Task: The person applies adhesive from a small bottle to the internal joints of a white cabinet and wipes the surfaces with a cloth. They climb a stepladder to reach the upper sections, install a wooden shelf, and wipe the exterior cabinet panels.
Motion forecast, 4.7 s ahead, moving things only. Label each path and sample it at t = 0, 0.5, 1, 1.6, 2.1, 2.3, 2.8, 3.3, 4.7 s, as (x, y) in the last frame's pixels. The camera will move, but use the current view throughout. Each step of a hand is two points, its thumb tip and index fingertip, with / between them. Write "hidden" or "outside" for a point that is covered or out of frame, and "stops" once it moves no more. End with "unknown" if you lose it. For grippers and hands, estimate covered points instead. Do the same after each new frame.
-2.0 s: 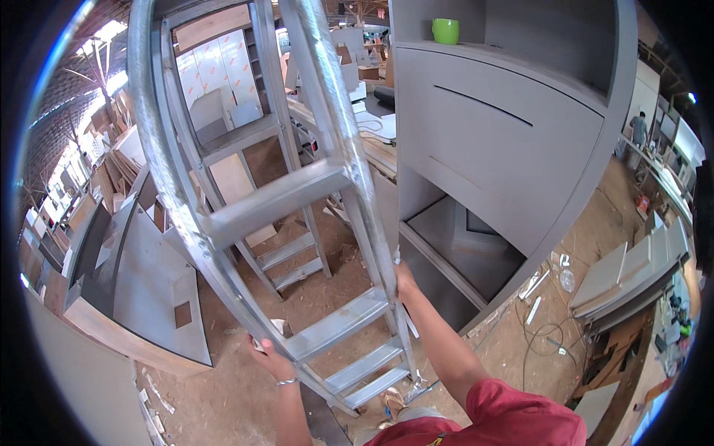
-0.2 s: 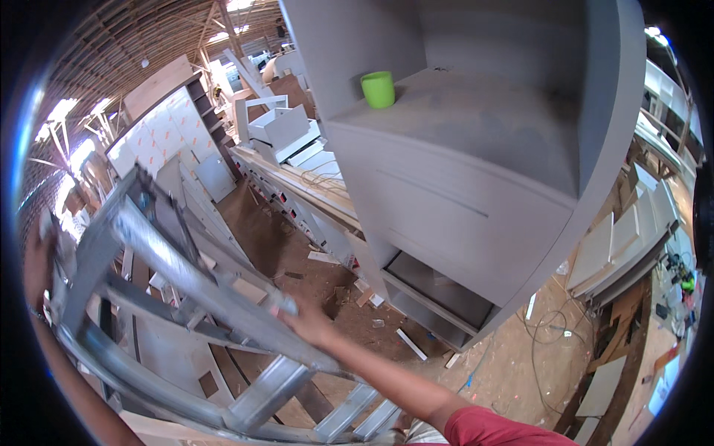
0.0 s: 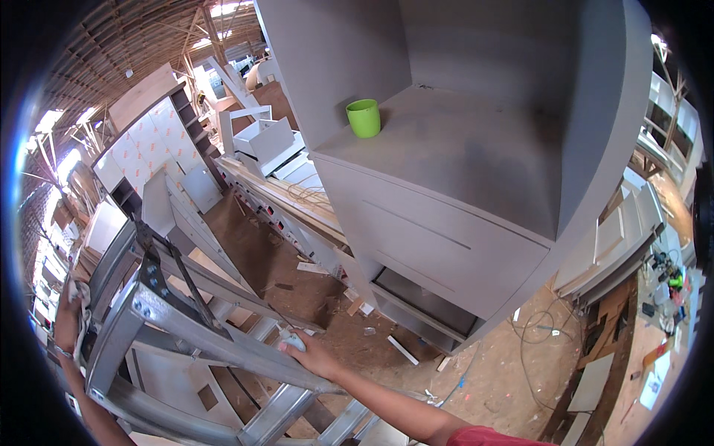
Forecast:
small white glue bottle: (292, 340) (302, 345) (363, 330) outside outside outside outside outside (285, 49)
off-white wiping cloth: (78, 301) (84, 333) (94, 315) (93, 303) (86, 291) (86, 289) (88, 291) (87, 291) (90, 315)
left hand: (74, 294)/(72, 277) (82, 296)/(76, 293) (94, 302)/(96, 299) (96, 290)/(95, 290) (90, 279)/(93, 285) (90, 278)/(93, 283) (91, 280)/(94, 285) (91, 281)/(94, 286) (95, 303)/(99, 312)
right hand: (281, 345)/(288, 332) (289, 351)/(297, 341) (349, 332)/(364, 329) outside outside outside outside outside (278, 51)/(289, 46)

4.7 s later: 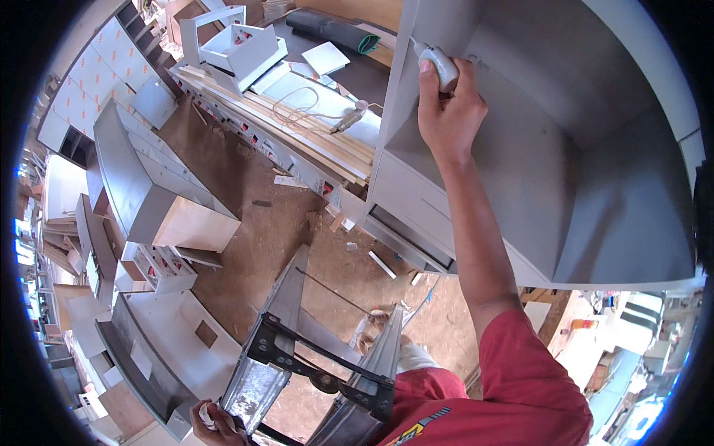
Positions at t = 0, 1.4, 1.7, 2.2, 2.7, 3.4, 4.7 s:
small white glue bottle: (437, 67) (402, 147) (399, 156) (396, 165) (386, 316) (450, 423) (392, 132)
off-white wiping cloth: (212, 417) (208, 423) (208, 425) (206, 425) (201, 415) (404, 426) (240, 401)
left hand: (208, 405)/(208, 402) (205, 413)/(199, 406) (200, 412)/(200, 411) (198, 413)/(200, 411) (190, 410)/(189, 407) (398, 433)/(400, 421) (230, 423)/(203, 398)
right hand: (426, 65)/(441, 62) (394, 148)/(406, 145) (391, 158)/(402, 155) (390, 168)/(399, 164) (390, 315)/(377, 308) (442, 431)/(436, 418) (385, 142)/(392, 125)

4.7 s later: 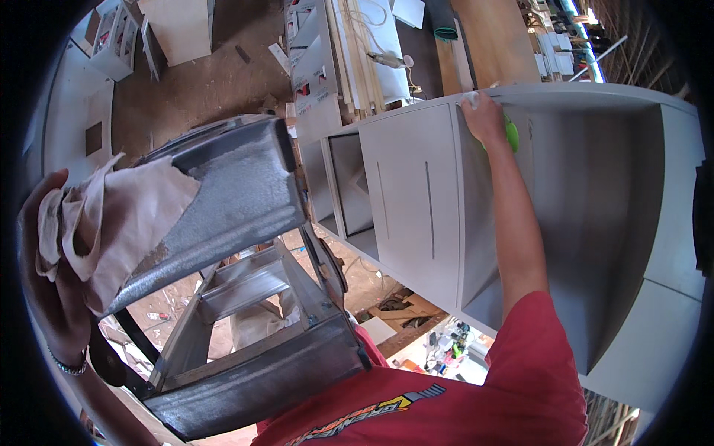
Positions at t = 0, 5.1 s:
small white glue bottle: (473, 100) (403, 382)
off-white wiping cloth: (106, 223) (390, 369)
left hand: (72, 261)/(56, 183) (405, 370)/(394, 342)
right hand: (464, 100)/(475, 97) (404, 396)/(403, 364)

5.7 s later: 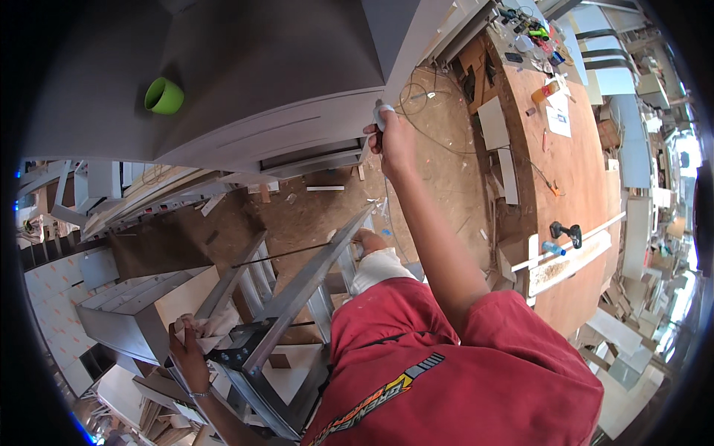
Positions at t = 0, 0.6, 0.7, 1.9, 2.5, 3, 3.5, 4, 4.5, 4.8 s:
small white glue bottle: (383, 114) (390, 102) (390, 100) (335, 108) (269, 130) (231, 286) (451, 197) (233, 298) (217, 350) (215, 348)
off-white wiping cloth: (206, 329) (206, 329) (206, 329) (207, 330) (203, 326) (233, 313) (265, 270) (164, 287) (182, 363) (194, 392)
left hand: (179, 319)/(174, 321) (179, 324)/(174, 325) (179, 325)/(172, 326) (180, 324)/(173, 324) (182, 325)/(175, 321) (204, 307)/(205, 294) (257, 269)/(260, 259) (179, 311)/(165, 295) (185, 384)/(196, 380) (188, 386)/(194, 380)
right hand: (385, 110)/(374, 120) (395, 96)/(385, 105) (396, 96)/(385, 105) (340, 103)/(330, 112) (270, 125)/(268, 137) (216, 304)/(227, 279) (422, 214)/(422, 171) (232, 324)/(228, 284) (224, 362)/(213, 338) (219, 360)/(210, 339)

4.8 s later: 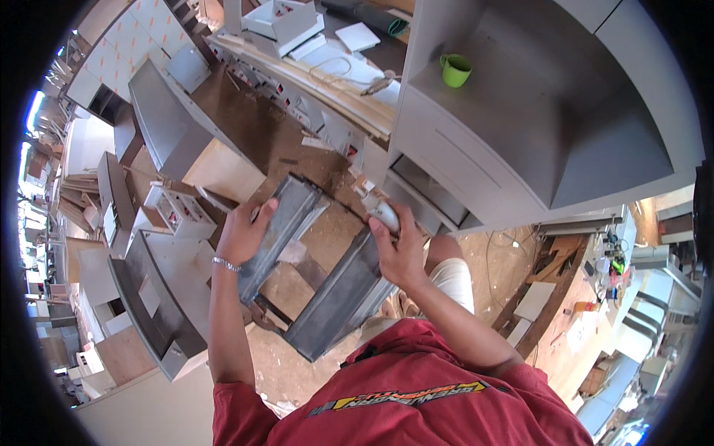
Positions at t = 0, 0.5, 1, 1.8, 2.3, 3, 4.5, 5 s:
small white glue bottle: (382, 212) (385, 211) (376, 222) (401, 195) (605, 302) (687, 265) hidden hidden
off-white wiping cloth: (254, 212) (247, 210) (255, 222) (247, 184) hidden hidden hidden hidden
white cabinet door: (586, 9) (586, 9) (586, 9) (586, 9) (586, 9) hidden hidden outside
left hand: (273, 201)/(261, 206) (264, 205)/(248, 208) (271, 222)/(261, 219) (282, 185)/(251, 183) unknown
right hand: (374, 222)/(382, 204) (371, 227)/(381, 208) (371, 242)/(376, 218) (383, 206)/(393, 196) (580, 291)/(578, 289) (654, 263)/(646, 257) unknown

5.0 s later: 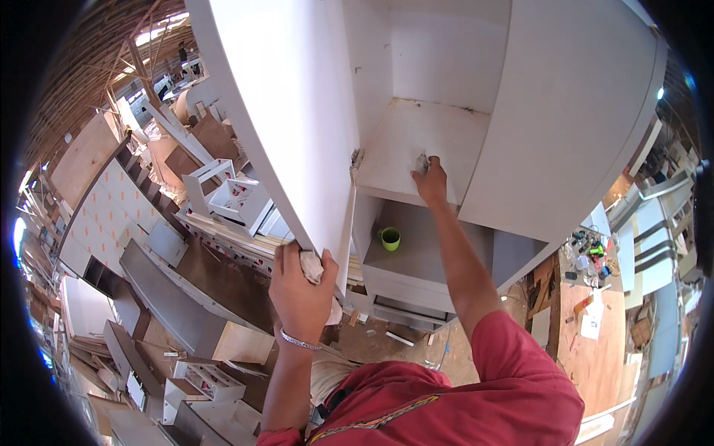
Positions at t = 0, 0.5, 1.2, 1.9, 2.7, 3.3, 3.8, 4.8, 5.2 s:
off-white wiping cloth: (316, 273) (317, 276) (321, 284) (329, 285) (325, 292) (322, 289) (313, 307) (307, 370) (382, 365)
white cabinet door: (296, 123) (267, 103) (262, 105) (256, 95) (278, 103) (266, 112) (266, 114) (256, 143) (359, 137)
white cabinet door: (558, 123) (558, 123) (558, 123) (558, 123) (558, 123) (558, 123) (558, 123) (644, 200) (658, 215)
left hand: (325, 255)/(302, 245) (322, 241)/(300, 236) (314, 232)/(300, 232) (318, 234)/(302, 231) (318, 231)/(301, 229) (311, 231)/(295, 230) (303, 244)/(286, 238) (291, 329)/(260, 312) (379, 311)/(349, 289)
right hand: (418, 168)/(432, 159) (352, 152)/(356, 156) (366, 149)/(366, 152) outside outside (357, 144)/(364, 149) (365, 159)/(368, 165) (626, 284)/(633, 268) (596, 335)/(609, 330)

